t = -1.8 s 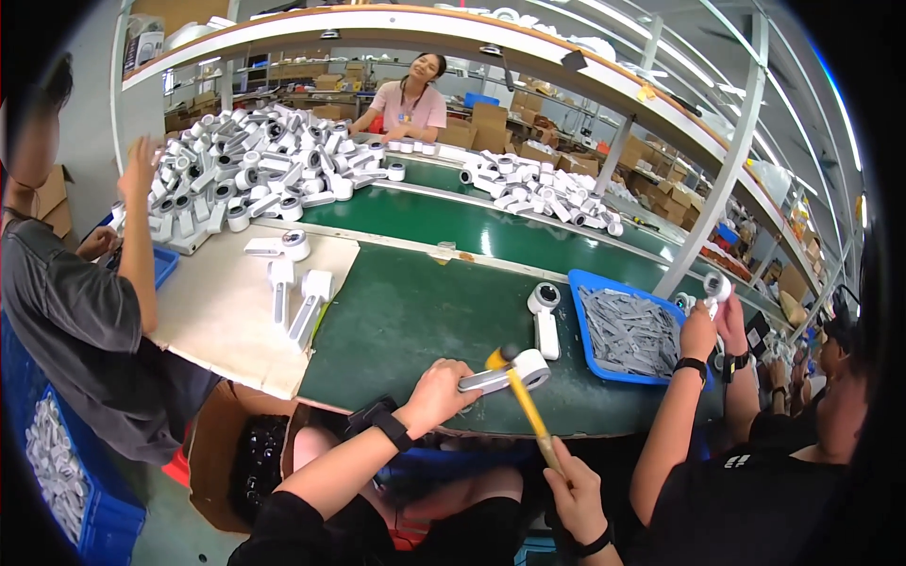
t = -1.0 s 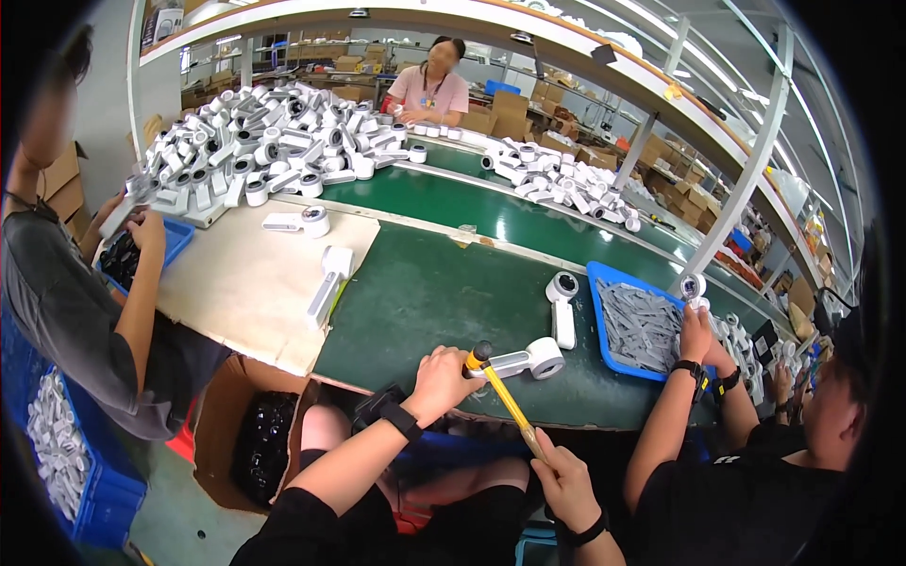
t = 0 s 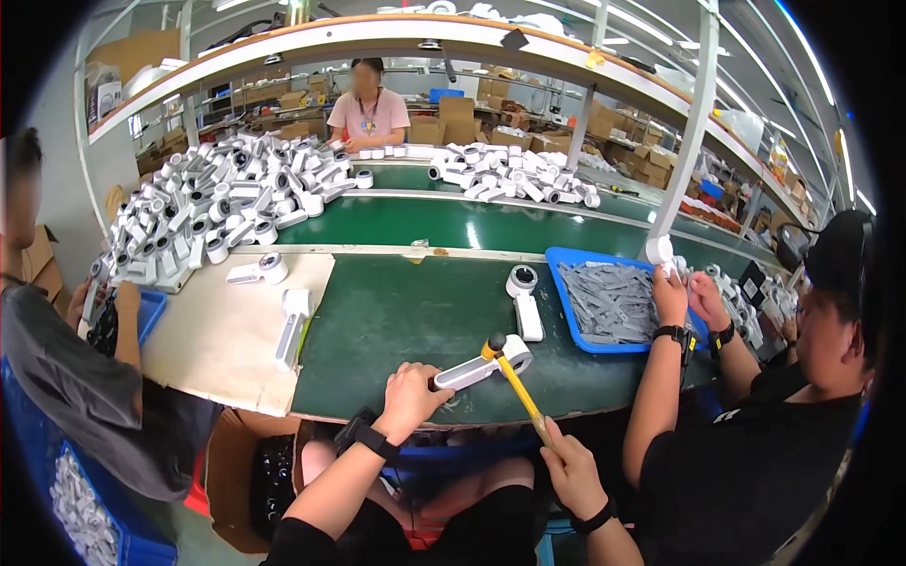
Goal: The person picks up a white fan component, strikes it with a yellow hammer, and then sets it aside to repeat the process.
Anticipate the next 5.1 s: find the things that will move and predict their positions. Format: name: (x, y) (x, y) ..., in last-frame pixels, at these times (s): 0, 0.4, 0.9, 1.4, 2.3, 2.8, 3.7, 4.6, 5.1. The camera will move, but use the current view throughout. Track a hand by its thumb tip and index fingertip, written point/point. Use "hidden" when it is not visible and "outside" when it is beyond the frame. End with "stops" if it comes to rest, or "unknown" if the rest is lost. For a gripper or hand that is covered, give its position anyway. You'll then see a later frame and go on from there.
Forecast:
yellow hammer: (522, 392) (533, 392) (500, 389) (468, 390) (493, 380) (519, 413) (558, 437) (562, 371) (536, 387)
white handheld fan body: (481, 368) (476, 367) (443, 362) (445, 358) (445, 362) (327, 324) (310, 323) stops
white handheld fan body: (525, 300) (525, 300) (525, 300) (525, 300) (525, 300) (525, 300) (518, 301) (505, 357) (508, 358)
left hand: (449, 394)/(439, 378) (443, 388)/(433, 371) (418, 386)/(409, 373) (422, 388)/(412, 376) (420, 388)/(406, 377) (314, 355)/(298, 347) (520, 346)/(523, 326) (478, 376)/(471, 364) (484, 374)/(473, 363)
right hand: (546, 453)/(550, 418) (550, 456)/(557, 421) (533, 465)/(538, 425) (506, 457)/(505, 422) (515, 450)/(517, 415) (535, 480)/(546, 446) (555, 495)/(570, 465) (565, 446)/(576, 408) (557, 446)/(563, 412)

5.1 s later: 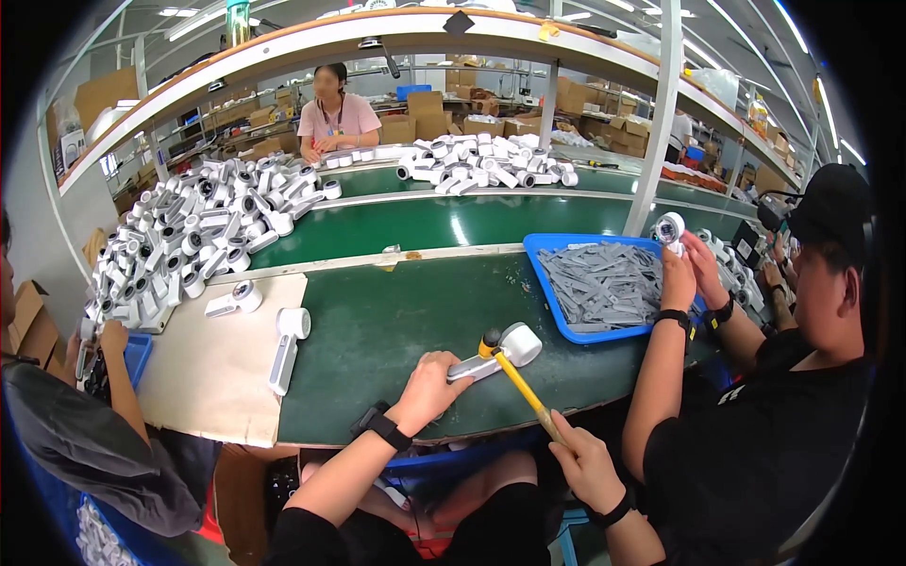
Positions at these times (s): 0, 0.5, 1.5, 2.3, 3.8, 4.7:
yellow hammer: (525, 388) (523, 392) (514, 389) (497, 391) (560, 398) (529, 401)
white handheld fan body: (494, 358) (503, 349) (493, 356) (494, 354) (480, 354) (475, 372)
left hand: (471, 377)/(458, 367) (482, 373)/(470, 366) (459, 384)/(446, 371) (464, 385)/(451, 373) (447, 358)/(458, 354) (453, 405)/(441, 370)
right hand: (555, 447)/(557, 411) (554, 452)/(555, 414) (543, 455)/(544, 418) (539, 460)/(536, 420) (574, 467)/(584, 430) (555, 471)/(562, 431)

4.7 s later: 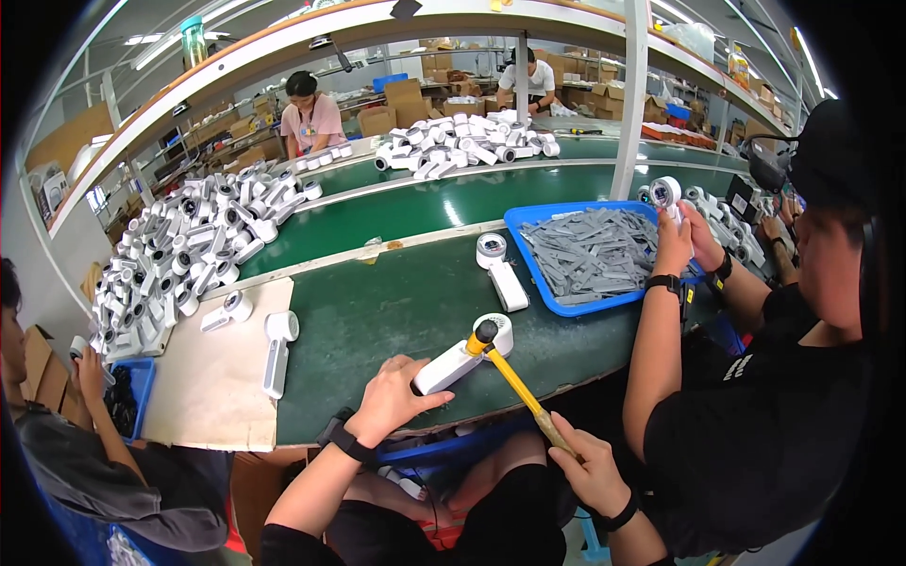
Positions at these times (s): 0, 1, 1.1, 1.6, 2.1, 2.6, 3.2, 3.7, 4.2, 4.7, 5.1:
yellow hammer: (518, 385) (492, 366) (484, 386) (481, 385) (481, 380) (447, 405) (490, 378) (516, 377) (529, 418) (545, 422) (520, 400)
white handheld fan body: (462, 359) (456, 353) (460, 352) (460, 352) (452, 358) (455, 355) (452, 357) (431, 350) (246, 336) stops
white handheld fan body: (500, 270) (500, 270) (500, 270) (500, 270) (500, 270) (500, 270) (500, 270) (500, 270) (500, 270) (494, 268) (481, 353)
left hand: (443, 394)/(429, 360) (442, 380)/(430, 368) (442, 378)/(430, 367) (443, 376)/(430, 368) (430, 392)/(419, 375) (429, 387)/(416, 371) (428, 389)/(415, 374) (410, 367)/(412, 339) (374, 326)/(370, 294) (511, 320)/(504, 306) (445, 371)/(442, 348)
right hand: (552, 455)/(555, 413) (536, 444)/(535, 404) (533, 447)/(527, 410) (528, 448)/(522, 410) (527, 452)/(522, 414) (505, 461)/(493, 425) (530, 442)/(525, 405) (544, 447)/(549, 410) (547, 485)/(555, 449) (560, 489)/(569, 459) (550, 471)/(554, 435)

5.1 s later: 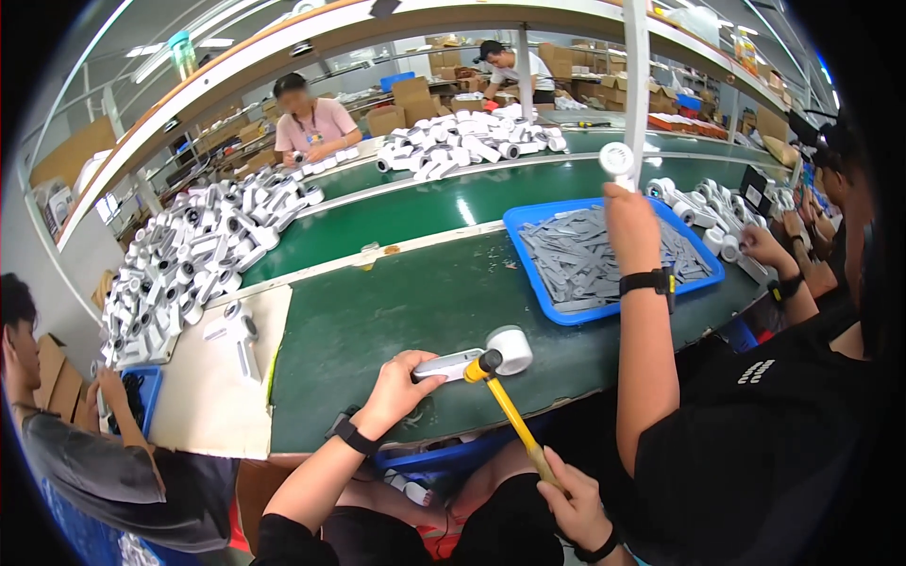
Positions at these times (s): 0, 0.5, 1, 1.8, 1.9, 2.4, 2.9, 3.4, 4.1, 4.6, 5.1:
yellow hammer: (512, 413) (496, 396) (491, 393) (471, 392) (480, 388) (501, 396) (514, 389) (530, 376) (475, 355) (466, 372) (468, 374)
white handheld fan body: (474, 362) (472, 366) (474, 358) (475, 356) (472, 361) (470, 366) (469, 364) (468, 361) (410, 361) (407, 363) (405, 368)
left hand: (438, 380)/(434, 357) (447, 386)/(436, 373) (455, 381)/(443, 366) (457, 384)/(444, 367) (454, 383)/(443, 366) (454, 385)/(442, 370) (454, 388)/(444, 370) (454, 378)/(444, 362) (412, 380)/(403, 368) stops
right hand: (543, 488)/(548, 450) (538, 471)/(537, 430) (536, 463)/(529, 426) (523, 459)/(510, 424) (530, 462)/(520, 423) (544, 462)/(537, 426) (551, 455)/(548, 418) (563, 446)/(563, 406) (511, 443)/(509, 400) (511, 442)/(504, 403) (515, 436)/(506, 397)

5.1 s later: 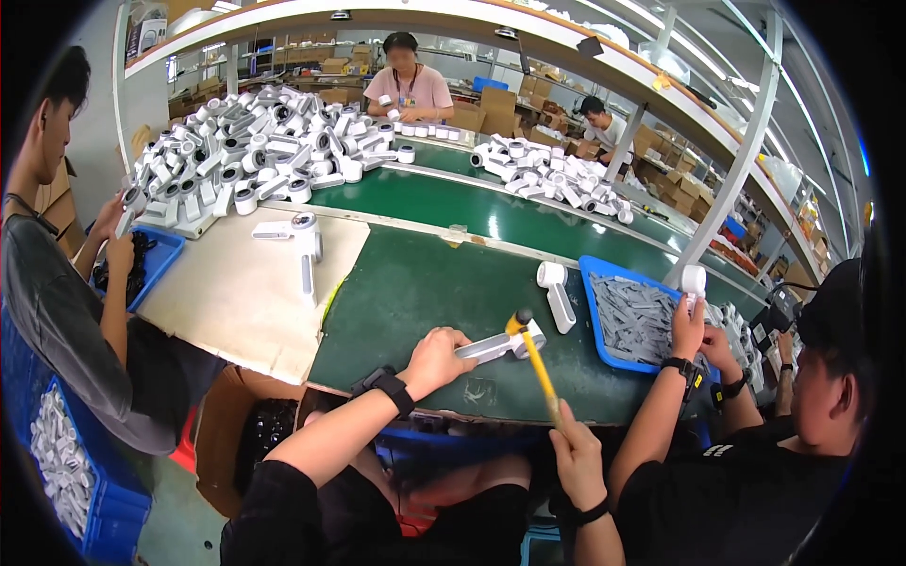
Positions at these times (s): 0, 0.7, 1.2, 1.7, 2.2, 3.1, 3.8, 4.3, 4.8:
yellow hammer: (541, 369) (557, 363) (524, 373) (475, 390) (527, 370) (525, 420) (532, 434) (548, 417) (533, 381)
white handheld fan body: (501, 344) (503, 343) (503, 342) (494, 342) (499, 340) (409, 302) (331, 271) stops
white handheld fan body: (692, 290) (692, 290) (692, 290) (692, 290) (692, 290) (692, 290) (557, 283) (562, 348) (520, 350)
left hand: (474, 359)/(466, 344) (475, 360)/(469, 341) (470, 362)/(468, 342) (442, 362)/(435, 343) (452, 364)/(444, 345) (380, 319)/(388, 289) (525, 326)/(518, 309) (480, 365)/(480, 345) (479, 366)/(473, 353)
right hand: (558, 433)/(567, 398) (559, 440)/(576, 404) (536, 447)/(547, 411) (504, 453)/(509, 417) (540, 436)/(551, 402) (527, 487)/(546, 455) (533, 499)/(548, 473) (547, 486)/(565, 456) (550, 453)/(559, 418)

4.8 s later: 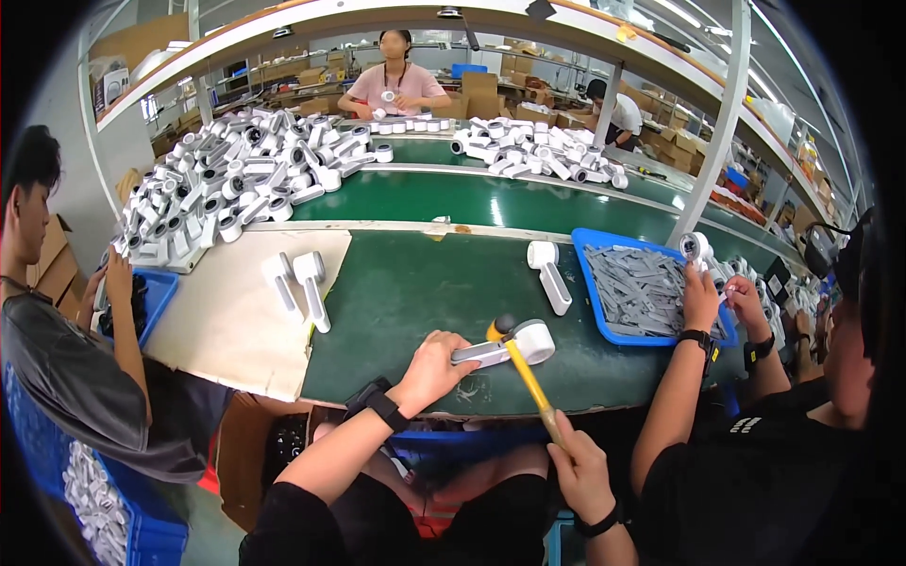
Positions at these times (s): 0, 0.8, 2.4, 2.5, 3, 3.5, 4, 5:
yellow hammer: (528, 376) (497, 381) (552, 378) (558, 373) (540, 385) (517, 379) (522, 367) (530, 359)
white handheld fan body: (504, 348) (470, 359) (472, 369) (473, 367) (440, 362) (428, 350) (430, 346) (431, 364)
left hand: (474, 365)/(466, 353) (470, 369)/(461, 353) (470, 368)/(463, 350) (470, 367)/(463, 349) (456, 354)/(453, 350) (456, 367)/(449, 353) (460, 363)/(451, 351) (454, 369)/(441, 353)
right hand: (554, 450)/(560, 413) (541, 451)/(538, 416) (568, 441)/(576, 406) (570, 441)/(580, 406) (560, 458)/(568, 419) (546, 453)/(551, 413) (538, 442)/(542, 405) (548, 431)/(556, 395)

